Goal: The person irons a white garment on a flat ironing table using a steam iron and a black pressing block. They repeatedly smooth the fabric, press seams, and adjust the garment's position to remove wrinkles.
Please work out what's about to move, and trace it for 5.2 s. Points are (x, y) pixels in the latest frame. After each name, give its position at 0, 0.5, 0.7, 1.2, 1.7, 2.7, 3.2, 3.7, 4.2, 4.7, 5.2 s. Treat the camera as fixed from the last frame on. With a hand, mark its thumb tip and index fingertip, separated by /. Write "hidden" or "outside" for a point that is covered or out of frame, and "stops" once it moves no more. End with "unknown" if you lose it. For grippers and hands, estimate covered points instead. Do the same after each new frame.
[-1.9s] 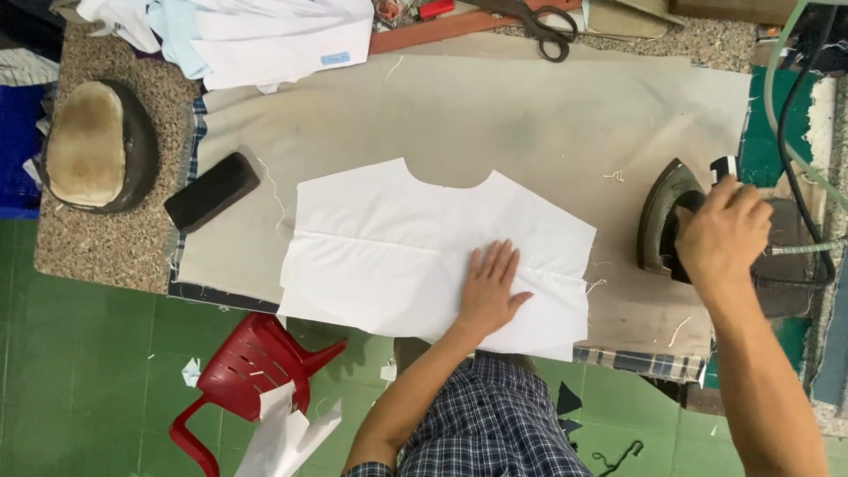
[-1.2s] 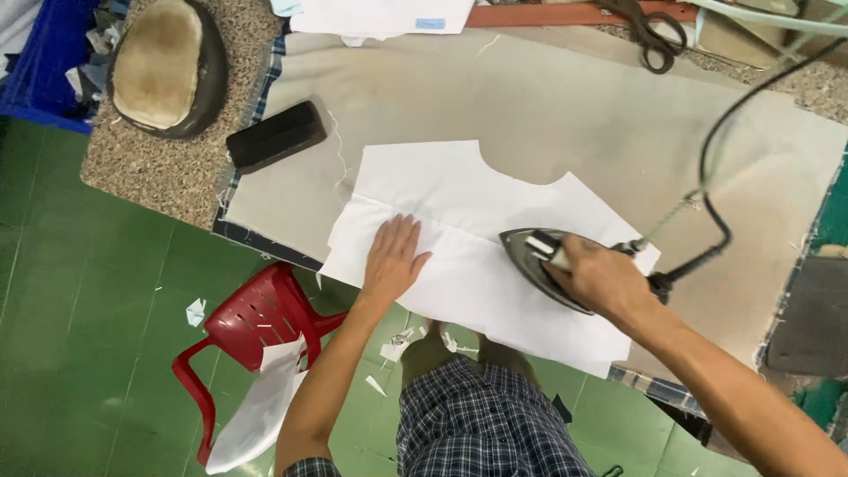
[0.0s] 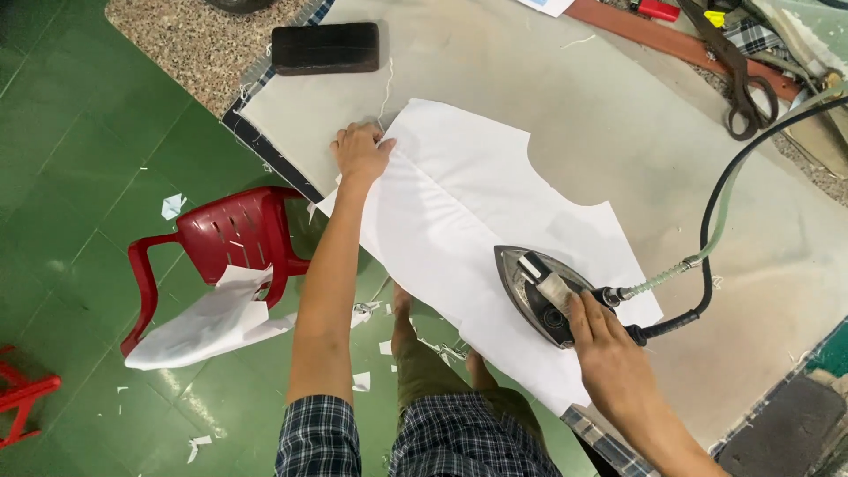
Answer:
steam iron: (550, 297) (536, 271) (518, 250) (480, 210) (439, 172) (423, 161) (432, 183) (416, 168) (383, 144) (389, 154) (401, 172)
black pressing block: (325, 49) (325, 49) (325, 49) (325, 49) (325, 49) (294, 88) (546, 308) (508, 268) (475, 232) (484, 245) (491, 249)
left hand: (392, 140)/(381, 143) (385, 133)/(375, 137) (385, 132)/(374, 138) (387, 131)/(375, 135) (386, 129)/(373, 133) (315, 119)/(282, 75) (551, 328)/(584, 305) (510, 274)/(533, 262) (477, 256)/(500, 231) (498, 281)/(505, 248) (498, 282)/(521, 246)
right hand: (596, 348)/(571, 294) (515, 275)/(543, 259) (503, 255)/(532, 249) (465, 213)/(495, 205) (419, 169)/(452, 164) (408, 155)/(415, 126) (405, 165)/(425, 149) (388, 158)/(416, 151) (357, 134)/(384, 120) (359, 132)/(385, 126) (378, 158)/(398, 140)

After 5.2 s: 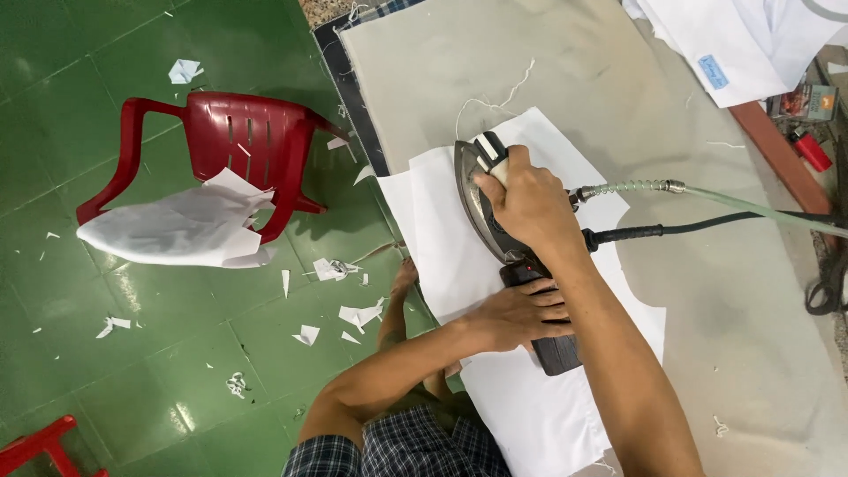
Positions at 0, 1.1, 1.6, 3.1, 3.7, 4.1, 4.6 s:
steam iron: (501, 201) (476, 135) (467, 116) (450, 83) (484, 59) (594, 227) (536, 254)
black pressing block: (542, 315) (523, 261) (520, 250) (520, 246) (510, 219) (467, 140) (460, 122)
left hand: (534, 352)/(577, 331) (513, 299)/(548, 276) (512, 284)/(553, 262) (515, 261)/(554, 259) (506, 228)/(540, 225) (454, 177)/(498, 146) (446, 147)/(496, 125)
right hand: (486, 176)/(513, 165) (455, 104)/(487, 106) (445, 87)/(478, 87) (429, 45)/(469, 43) (461, 42)/(506, 30) (570, 222)/(616, 216) (501, 229)/(526, 234)

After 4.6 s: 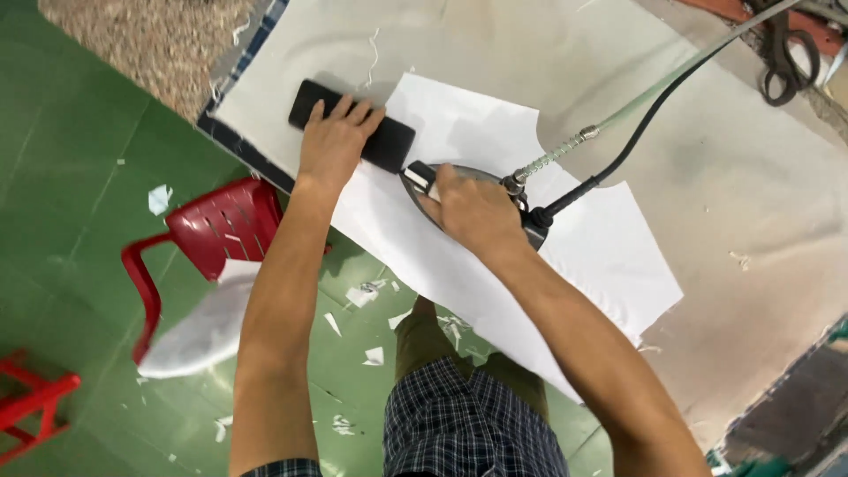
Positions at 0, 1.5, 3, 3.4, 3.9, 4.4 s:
steam iron: (466, 203) (582, 304) (645, 338) (637, 330) (608, 313) (638, 335)
black pressing block: (351, 126) hidden (389, 148) (389, 148) (429, 169) (562, 266)
left hand: (353, 153)/(382, 109) (677, 386)/(646, 352) (481, 380)/(493, 362) (409, 237)/(417, 208) (405, 189)/(448, 169) (526, 282)/(564, 273)
right hand: (423, 199)/(450, 191) (548, 291)/(578, 284) (616, 339)/(640, 330) (607, 337)/(633, 324) (588, 294)/(610, 290) (661, 322)/(663, 353)

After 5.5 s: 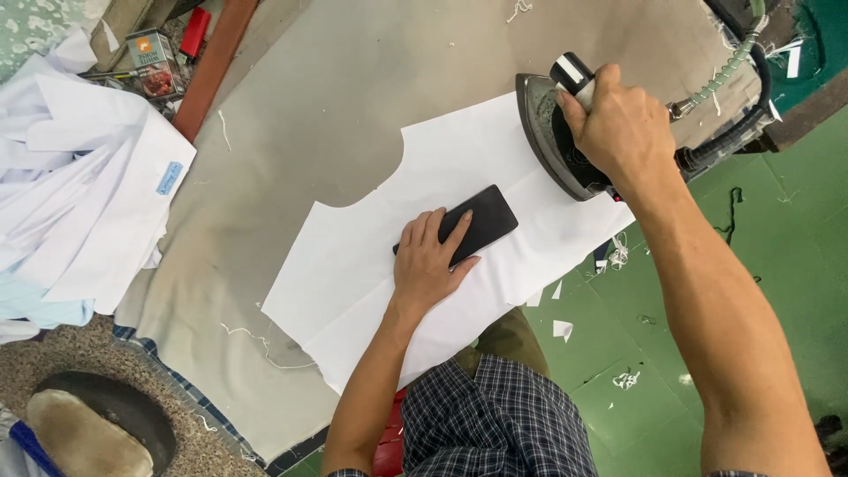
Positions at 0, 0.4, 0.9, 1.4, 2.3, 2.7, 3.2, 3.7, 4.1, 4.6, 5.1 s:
steam iron: (567, 136) (577, 118) (586, 17) (569, 4) (347, 259) (385, 224) (543, 62) outside (479, 88) (371, 264) (528, 197)
black pressing block: (457, 231) (458, 230) (537, 170) (491, 188) (260, 327) (264, 323) (368, 238) (395, 203) (273, 301) (249, 294) (270, 286)
left hand: (480, 253)/(467, 212) (482, 246)/(473, 207) (563, 187)/(559, 143) (518, 200)/(509, 157) (289, 306)/(251, 309) (294, 304)/(252, 306) (402, 241)/(380, 211) (428, 207)/(407, 177) (305, 291)/(273, 277) (288, 294)/(259, 270) (302, 290)/(279, 261)
right hand: (561, 93)/(608, 98) (565, 73)/(613, 76) outside (622, 24)/outside (329, 274)/(313, 244) (367, 247)/(371, 216) (513, 44)/(543, 3) outside (444, 69)/(464, 26) (347, 273)/(350, 235) (507, 192)/(537, 156)

